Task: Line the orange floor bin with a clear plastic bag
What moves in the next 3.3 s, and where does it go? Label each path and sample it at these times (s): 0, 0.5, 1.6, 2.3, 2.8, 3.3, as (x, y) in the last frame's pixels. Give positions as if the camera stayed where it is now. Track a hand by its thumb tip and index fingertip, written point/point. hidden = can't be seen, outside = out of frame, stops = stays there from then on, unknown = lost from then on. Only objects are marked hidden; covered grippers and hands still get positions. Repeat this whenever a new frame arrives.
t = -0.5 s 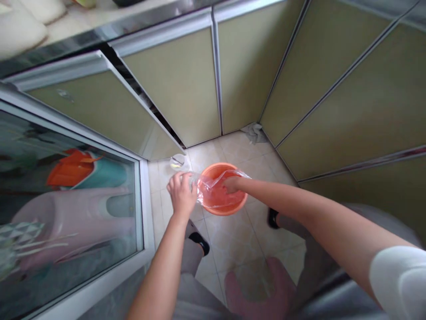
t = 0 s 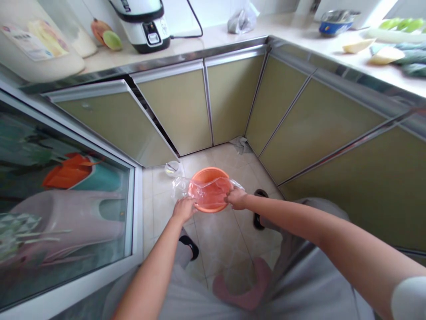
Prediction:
left hand: (195, 210)/(198, 205) (193, 213)/(195, 215) (191, 197)/(187, 188) (187, 176)/(186, 173) (186, 191)/(188, 192) (190, 199)/(191, 198)
right hand: (233, 207)/(227, 202) (234, 211)/(232, 212) (232, 190)/(229, 181) (223, 169)/(223, 165) (232, 171)/(230, 176) (233, 186)/(229, 182)

